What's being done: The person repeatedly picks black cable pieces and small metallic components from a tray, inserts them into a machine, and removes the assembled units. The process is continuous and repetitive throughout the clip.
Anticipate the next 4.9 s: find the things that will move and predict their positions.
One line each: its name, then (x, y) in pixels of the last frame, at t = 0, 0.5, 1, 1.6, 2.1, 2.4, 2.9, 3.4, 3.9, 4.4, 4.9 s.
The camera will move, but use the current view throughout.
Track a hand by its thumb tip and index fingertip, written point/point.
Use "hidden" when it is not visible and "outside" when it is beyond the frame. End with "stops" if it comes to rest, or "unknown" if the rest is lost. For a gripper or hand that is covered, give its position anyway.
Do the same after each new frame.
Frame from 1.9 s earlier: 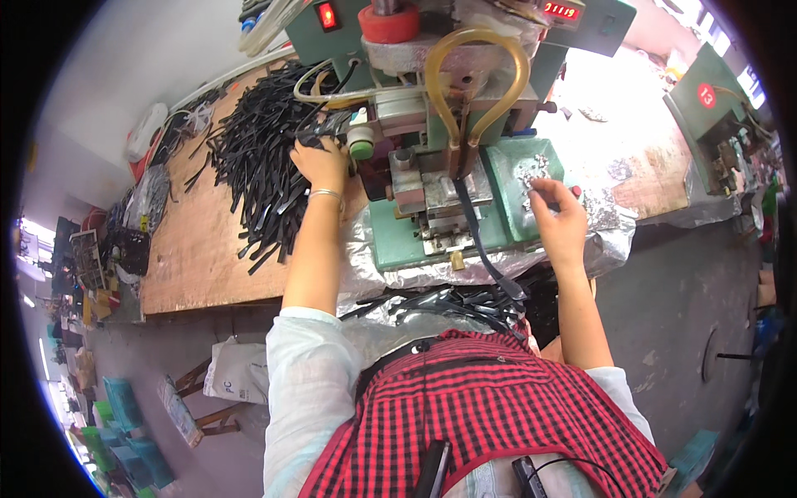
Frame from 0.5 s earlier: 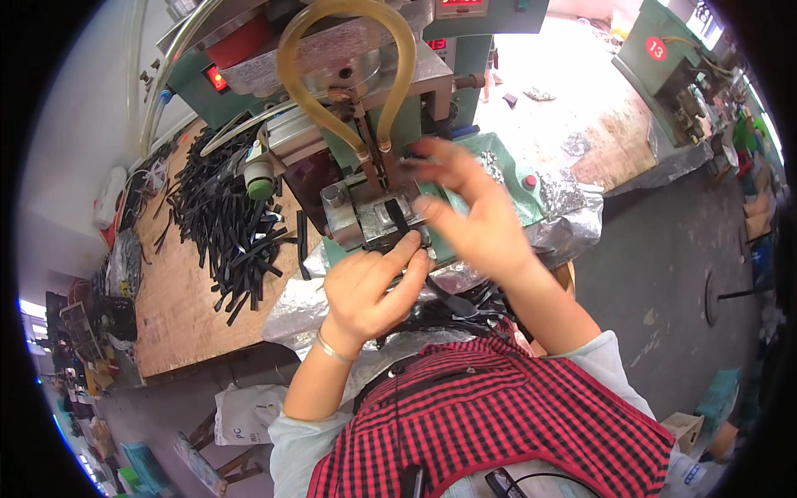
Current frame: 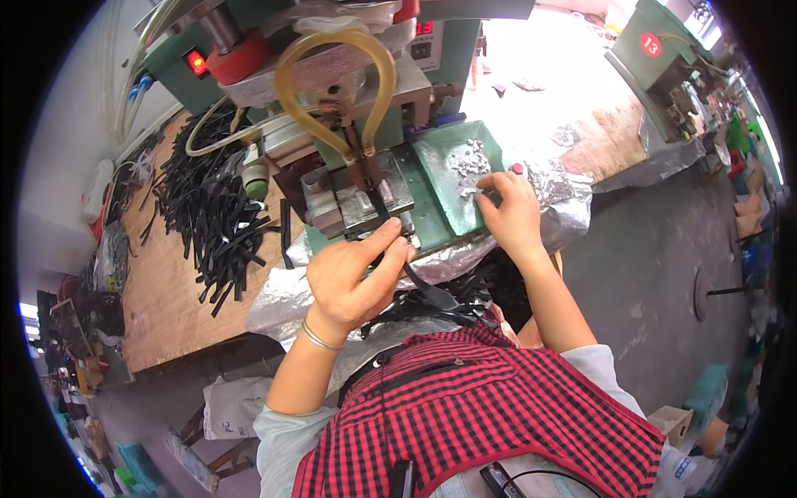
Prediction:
black plastic strip: (402, 255) (399, 255) (399, 255) (399, 255) (382, 222) hidden hidden hidden hidden hidden hidden
black plastic strip: hidden hidden hidden (267, 234) (356, 249) (404, 248) (402, 255) (402, 255) (402, 255) (401, 250) hidden
black plastic strip: hidden hidden hidden hidden hidden hidden hidden hidden (247, 242) (260, 230) (236, 214)
left hand: (396, 250)/(403, 242) (225, 249)/(222, 242) (254, 237)/(248, 218) (265, 225)/(272, 231) (400, 269)/(397, 258) (417, 252)/(411, 247) (368, 304)/(362, 290) (280, 222)/(276, 223) (251, 239)/(249, 238) (248, 226)/(256, 226) (384, 248)/(380, 243)
right hand: (482, 195)/(487, 190) (491, 179)/(492, 173) (534, 205)/(535, 199) (385, 176)/(386, 152) (385, 209)/(385, 139) (499, 169)/(501, 149) (481, 198)/(486, 193) (480, 183)/(478, 177) (497, 204)/(494, 196) (383, 186)/(395, 147) (371, 198)/(377, 141)

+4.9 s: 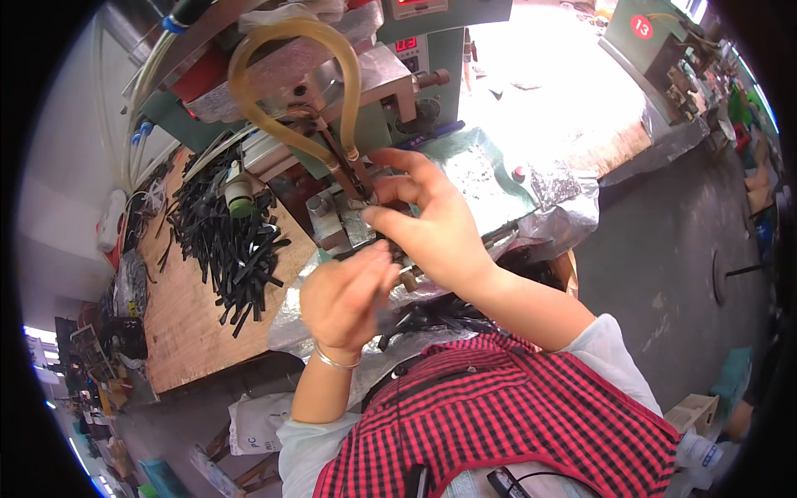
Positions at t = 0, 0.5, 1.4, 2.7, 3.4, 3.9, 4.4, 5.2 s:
black plastic strip: (249, 238) (212, 218) (415, 263) (430, 265) hidden hidden hidden hidden
black plastic strip: hidden hidden hidden (261, 233) (265, 253) (405, 264) (407, 271) (407, 271)
left hand: (391, 263)/(386, 259) (219, 208)/(232, 200) (403, 275)/(395, 263) (260, 221)/(261, 220) (279, 234)/(275, 231) (415, 254)/(415, 252) (303, 310)/(295, 297) (256, 260)/(255, 247)
right hand: (375, 217)/(377, 160) (373, 210)/(384, 159) (481, 192)/(487, 185) (486, 198)/(482, 189) (387, 232)/(383, 166) (481, 202)/(484, 197) (498, 191)/(498, 178) (529, 216)/(529, 208)

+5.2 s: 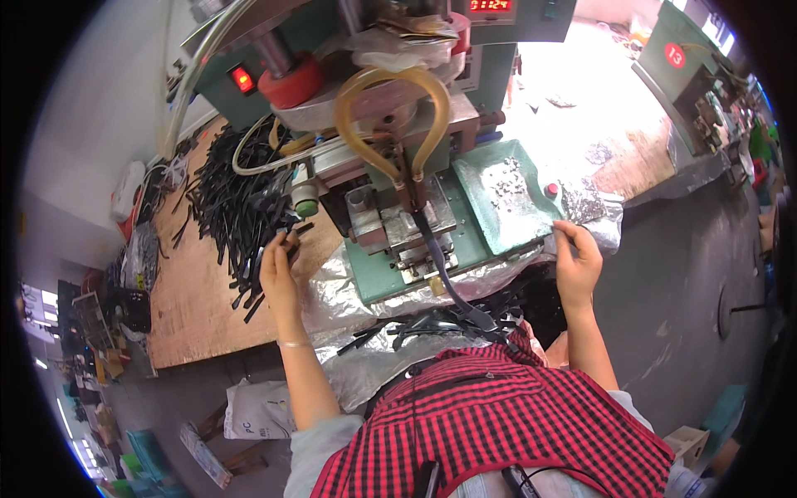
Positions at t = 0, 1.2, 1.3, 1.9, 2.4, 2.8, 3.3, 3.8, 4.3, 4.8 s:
black plastic strip: (286, 238) (447, 268) (445, 264) (448, 271) (448, 271) (448, 271) (443, 272) hidden hidden hidden
black plastic strip: hidden hidden hidden hidden hidden (287, 213) (287, 242) (444, 268) stops
left hand: (279, 244)/(279, 230) (456, 262)/(452, 259) (455, 259)/(450, 257) (295, 296)/(289, 285) (289, 228)/(286, 218) (287, 221)/(280, 210) (273, 232)/(286, 225) (452, 257)/(452, 250) (452, 255)/(449, 248) (238, 267)/(230, 257)
right hand: (557, 232)/(558, 224) (533, 183)/(538, 165) (524, 202)/(527, 188) (518, 200)/(520, 194) (551, 217)/(550, 207) (539, 218)/(538, 207) (425, 202)/(436, 162) (498, 211)/(497, 184) (517, 213)/(525, 206) (531, 197)/(528, 186)

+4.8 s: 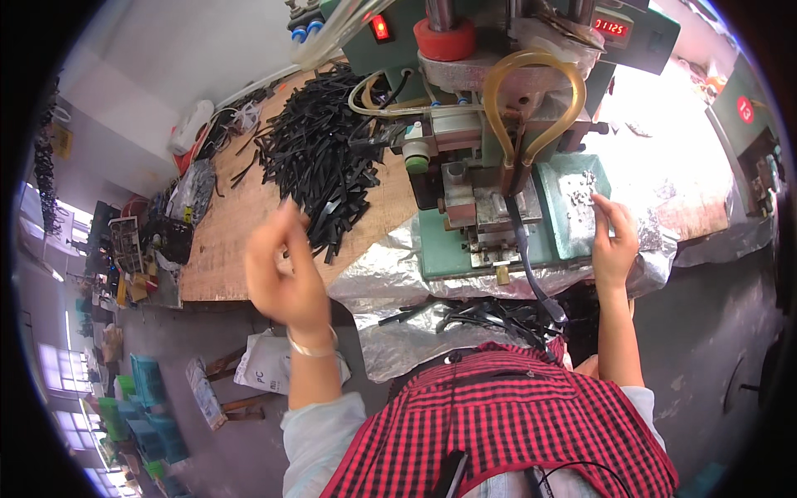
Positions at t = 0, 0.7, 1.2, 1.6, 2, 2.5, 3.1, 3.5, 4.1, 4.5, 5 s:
black plastic strip: (524, 261) (524, 261) (524, 261) (500, 217) hidden hidden hidden hidden hidden hidden hidden
black plastic strip: hidden hidden (358, 194) (462, 239) (518, 258) (523, 264) (523, 264) (523, 264) hidden hidden hidden
black plastic strip: hidden hidden hidden hidden hidden hidden hidden (364, 196) (427, 230) (514, 258) (523, 260)
left hand: (309, 217)/(304, 204) (307, 217)/(304, 218) (364, 193)/(366, 195) (497, 274)/(495, 260) (526, 263)/(530, 260) (392, 295)/(393, 289) (352, 183)/(350, 174) (357, 184)/(359, 172) (437, 239)/(429, 230) (526, 258)/(530, 256) (512, 284)/(522, 263)
right hand: (598, 210)/(598, 199) (630, 257)/(632, 248) (520, 187)/(530, 166) (516, 213)/(527, 157) (591, 209)/(597, 199) (591, 214)/(592, 209) (620, 237)/(623, 232) (585, 212)/(587, 201) (509, 200)/(525, 157) (616, 188)/(620, 178) (573, 203)/(578, 201)

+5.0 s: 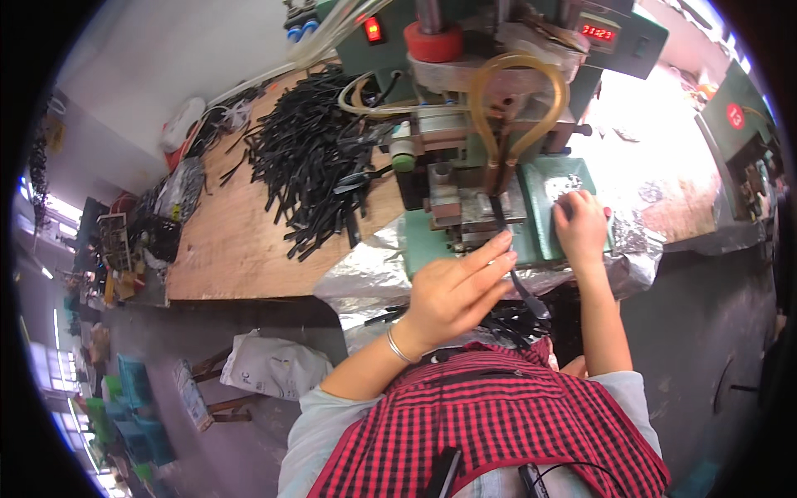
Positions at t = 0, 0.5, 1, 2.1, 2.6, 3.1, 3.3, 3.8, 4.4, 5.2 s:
black plastic strip: hidden hidden (293, 227) (496, 257) (498, 257) (499, 260) (499, 260) (499, 260) (498, 259) hidden
black plastic strip: hidden hidden hidden hidden hidden hidden hidden (334, 181) (348, 193) (507, 257)
left hand: (498, 284)/(508, 263) (324, 207)/(318, 202) (282, 196)/(284, 183) (510, 251)/(513, 246) (497, 268)/(503, 254) (309, 196)/(299, 196) (325, 194)/(317, 193) (319, 182)/(323, 184) (355, 181)/(360, 180) (509, 260)/(514, 253)
right hand: (560, 208)/(565, 206) (564, 203)/(567, 199) (615, 250)/(617, 243) (575, 185)/(585, 159) (559, 217)/(562, 213) (562, 209)/(563, 202) (598, 240)/(600, 232) (559, 208)/(560, 197) (501, 193)/(519, 164) (573, 224)/(577, 217)

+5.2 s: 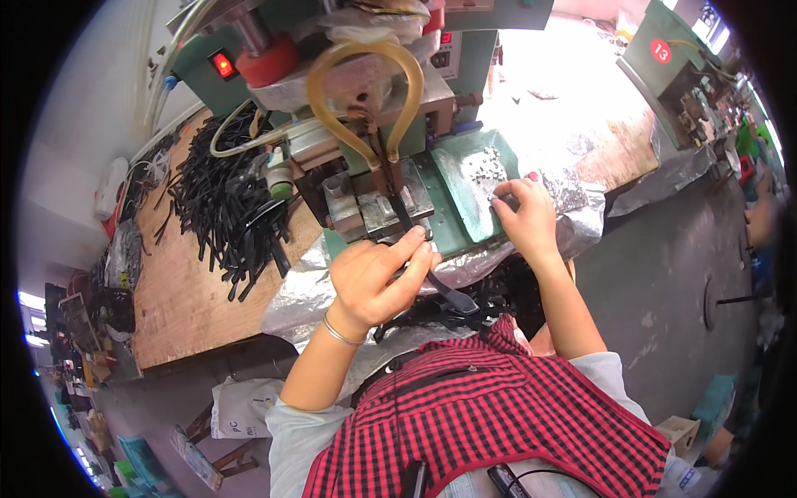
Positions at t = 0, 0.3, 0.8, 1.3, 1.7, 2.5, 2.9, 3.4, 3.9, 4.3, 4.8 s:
black plastic strip: hidden hidden hidden hidden (260, 215) (422, 255) (421, 262) (421, 262) (421, 262) (421, 262) hidden
black plastic strip: hidden hidden hidden hidden hidden hidden hidden hidden hidden (267, 226) (315, 261)
left hand: (429, 257)/(429, 250) (398, 315)/(398, 300) (280, 205)/(268, 197) (247, 221)/(240, 205) (254, 221)/(256, 213) (428, 252)/(429, 249) (395, 287)/(399, 275) (255, 274)/(253, 263) (251, 221)/(246, 223) (261, 219)/(266, 225) (337, 235)/(340, 226)
right hand: (499, 198)/(503, 190) (499, 196)/(503, 195) (507, 198)/(513, 194) (511, 194)/(514, 186) (432, 181)/(433, 165) (508, 176)/(506, 158) (487, 185)/(493, 182) (507, 185)/(508, 176) (511, 186)/(511, 177) (418, 184)/(418, 170) (421, 203)/(417, 155)

